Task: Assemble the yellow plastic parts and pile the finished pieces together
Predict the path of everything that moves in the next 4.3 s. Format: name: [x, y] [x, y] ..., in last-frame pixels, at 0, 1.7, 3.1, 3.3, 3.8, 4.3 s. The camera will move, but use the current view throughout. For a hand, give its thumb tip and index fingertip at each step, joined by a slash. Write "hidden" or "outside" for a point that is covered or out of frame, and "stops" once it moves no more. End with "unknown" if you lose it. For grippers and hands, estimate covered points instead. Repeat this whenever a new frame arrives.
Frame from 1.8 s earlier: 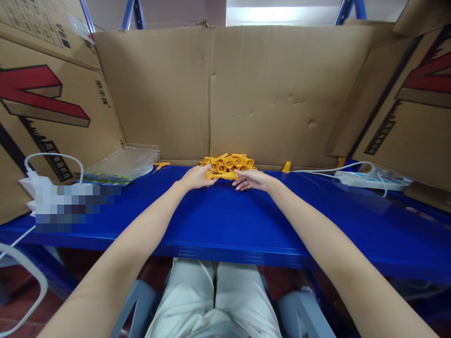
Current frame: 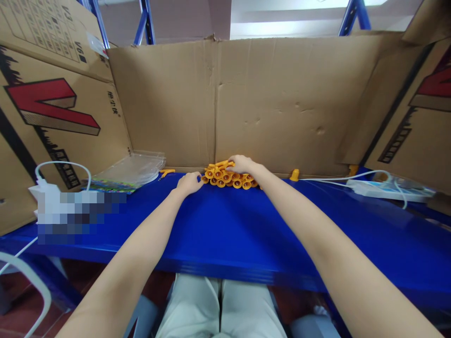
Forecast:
yellow T-shaped part with metal tip: [167, 172] [167, 172] [189, 188] [190, 189] [207, 175] [209, 182]
yellow plastic cone cap: [295, 175] [295, 175] [290, 172] [288, 164] [242, 179] [241, 188]
left hand: [203, 181]/[202, 178] [167, 181]/[164, 176] [186, 188]/[189, 182] [186, 191]/[189, 186] [202, 178]/[205, 174] [204, 184]/[207, 180]

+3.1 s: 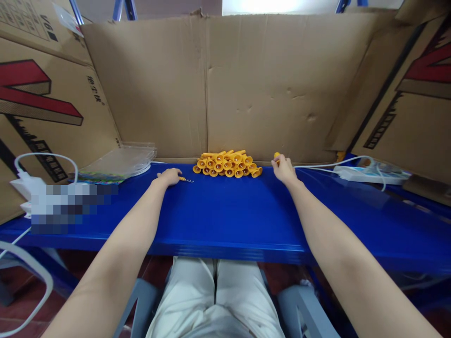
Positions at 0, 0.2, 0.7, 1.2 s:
yellow T-shaped part with metal tip: [182, 178] [183, 180] [199, 165] [201, 171]
yellow plastic cone cap: [277, 157] [273, 148] [227, 163] [228, 173]
left hand: [179, 178]/[182, 173] [179, 181]/[182, 177] [194, 168]/[198, 164] [197, 174]/[200, 170]
right hand: [273, 161]/[273, 160] [270, 154]/[272, 148] [231, 170]/[227, 159] [234, 177]/[230, 168]

